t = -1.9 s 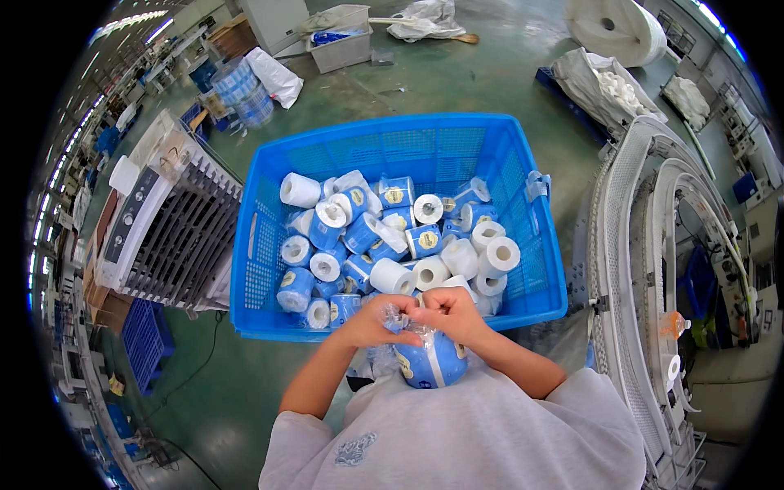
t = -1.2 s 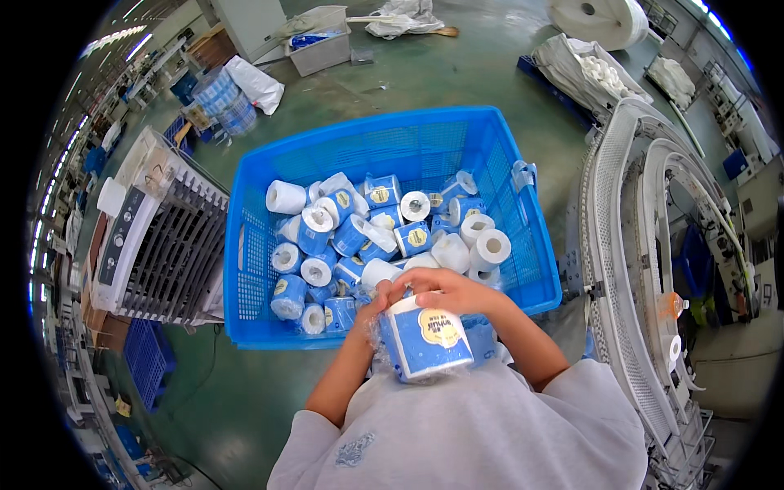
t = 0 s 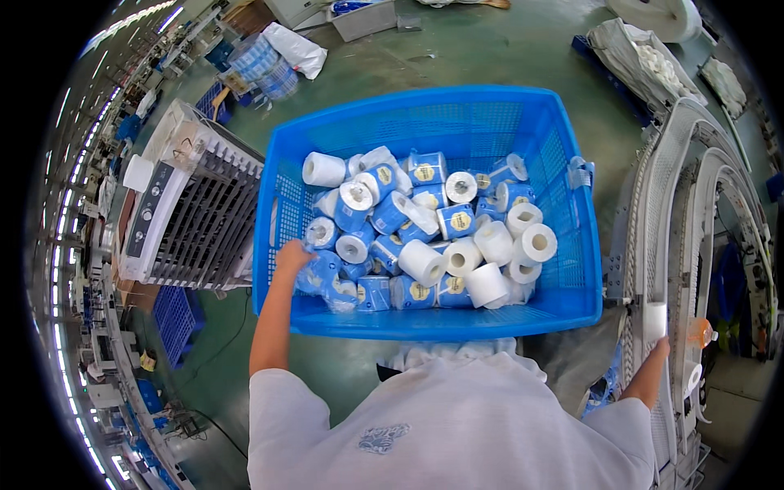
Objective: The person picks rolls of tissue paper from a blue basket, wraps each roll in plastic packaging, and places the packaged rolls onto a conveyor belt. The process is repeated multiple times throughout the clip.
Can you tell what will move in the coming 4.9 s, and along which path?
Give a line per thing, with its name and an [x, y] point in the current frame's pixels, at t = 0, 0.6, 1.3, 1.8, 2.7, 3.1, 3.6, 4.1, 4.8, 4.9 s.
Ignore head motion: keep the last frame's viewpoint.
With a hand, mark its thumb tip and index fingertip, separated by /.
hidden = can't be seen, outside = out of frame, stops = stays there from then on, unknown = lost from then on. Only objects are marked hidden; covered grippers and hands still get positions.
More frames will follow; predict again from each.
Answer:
tissue roll: [655, 322] [658, 394] [658, 394] [658, 394] hidden hidden hidden hidden hidden hidden
tissue roll: [316, 274] [362, 258] [415, 352] [444, 365] [527, 333] [672, 286] [653, 322] [662, 375] [665, 462] [665, 462]
tissue roll in blue wrapper: [353, 206] [353, 206] [353, 206] [353, 206] [353, 206] [353, 206] [353, 206] [355, 204] [407, 264] [404, 263]
crumpled blue plastic wrappers: [323, 281] [331, 287] [387, 345] [387, 348] [465, 345] [376, 265] [361, 269] [347, 249] [335, 264] [333, 267]
left hand: [320, 259]/[306, 253] [334, 276]/[333, 253] [395, 326]/[405, 285] [403, 346]/[420, 312] [436, 350]/[444, 324] [365, 281]/[360, 252] [346, 260]/[343, 247] [353, 225]/[360, 204] [355, 254]/[363, 235] [358, 264]/[365, 243]
right hand: [671, 335]/[667, 343] [637, 282]/[638, 273] [436, 300]/[426, 278] [444, 285]/[447, 290] [571, 274]/[551, 285] [688, 312]/[680, 297] [670, 337]/[656, 332] [677, 365]/[674, 365] [455, 286]/[451, 239] [434, 297]/[425, 239]

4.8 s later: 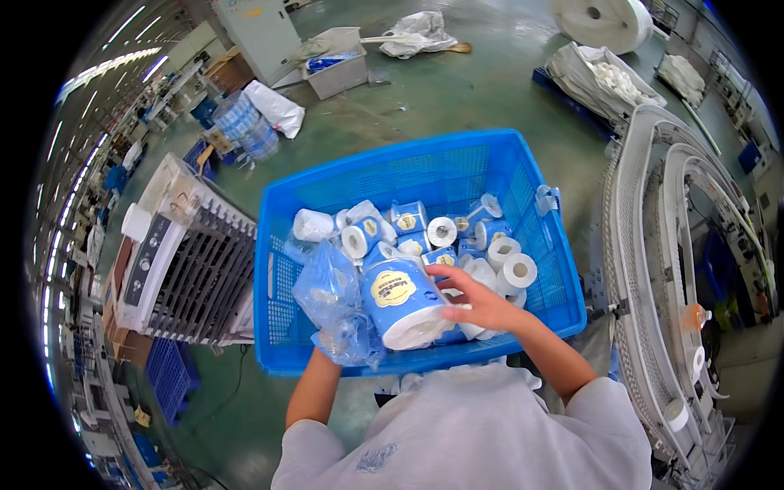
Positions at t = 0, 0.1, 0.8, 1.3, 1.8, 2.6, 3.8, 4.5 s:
tissue roll in blue wrapper: [403, 300] [401, 299] [412, 314] [428, 395] [447, 425] [471, 290] [445, 329] [445, 325]
crumpled blue plastic wrappers: [336, 306] [335, 309] [419, 388] [386, 463] [377, 488] [392, 318] hidden hidden
left hand: [354, 296]/[359, 279] [358, 304]/[362, 286] [409, 359]/[392, 321] [419, 394]/[400, 338] [435, 425]/[420, 384] [373, 308]/[367, 298] [493, 317]/[497, 309] [443, 341]/[449, 304]
right hand: [450, 312]/[441, 272] [432, 323]/[419, 273] [433, 360]/[423, 270] [447, 420]/[427, 355] [457, 448]/[456, 400] [470, 285]/[479, 263] [568, 331]/[570, 322] [604, 358]/[606, 353]

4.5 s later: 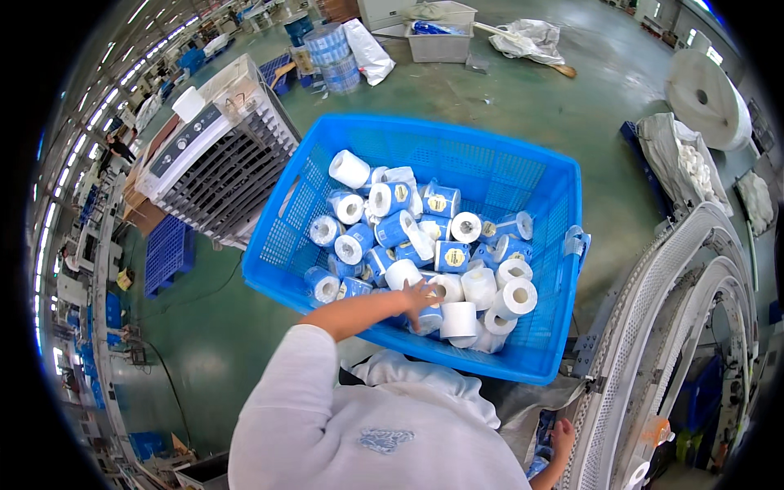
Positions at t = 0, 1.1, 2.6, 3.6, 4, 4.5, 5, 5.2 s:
tissue roll in blue wrapper: [425, 314] [384, 348] [396, 360] [358, 329] [318, 374] [298, 397] [208, 382] [191, 387]
left hand: [417, 328]/[439, 297] [381, 386]/[396, 302] [383, 402]/[400, 312] [344, 340]/[344, 310] [283, 369]/[304, 351] [275, 389]/[298, 381] [201, 394]/[220, 381] [190, 397]/[205, 387]
right hand: [558, 421]/[562, 417] [377, 397]/[422, 302] [389, 404]/[427, 323] [356, 364]/[384, 298] [317, 360]/[327, 351] [281, 395]/[271, 379] [201, 373]/[208, 371] [184, 380]/[190, 377]

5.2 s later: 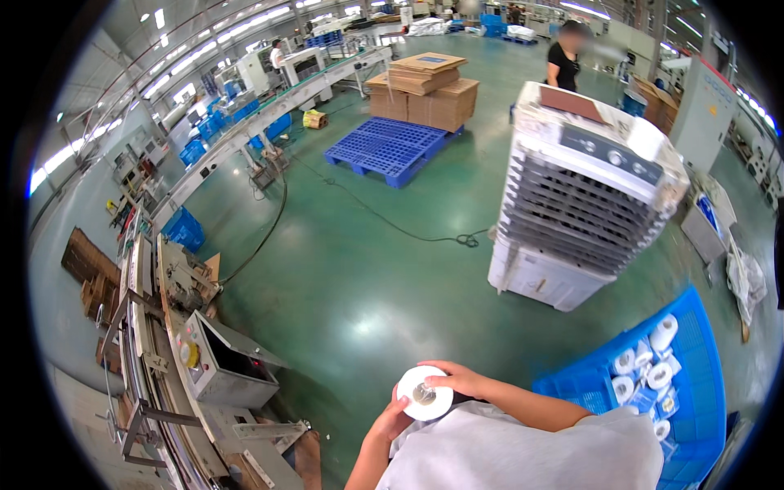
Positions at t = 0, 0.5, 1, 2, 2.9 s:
tissue roll in blue wrapper: [425, 392] [305, 261] [254, 204] [234, 157] [222, 141]
left hand: [405, 396]/[411, 382] [283, 261]/[304, 260] [236, 207]/[257, 198] [231, 159]/[230, 164] [208, 164]/[208, 170]
right hand: [427, 380]/[419, 368] [323, 222]/[316, 242] [270, 186]/[271, 186] [234, 151]/[237, 150] [227, 135]/[228, 137]

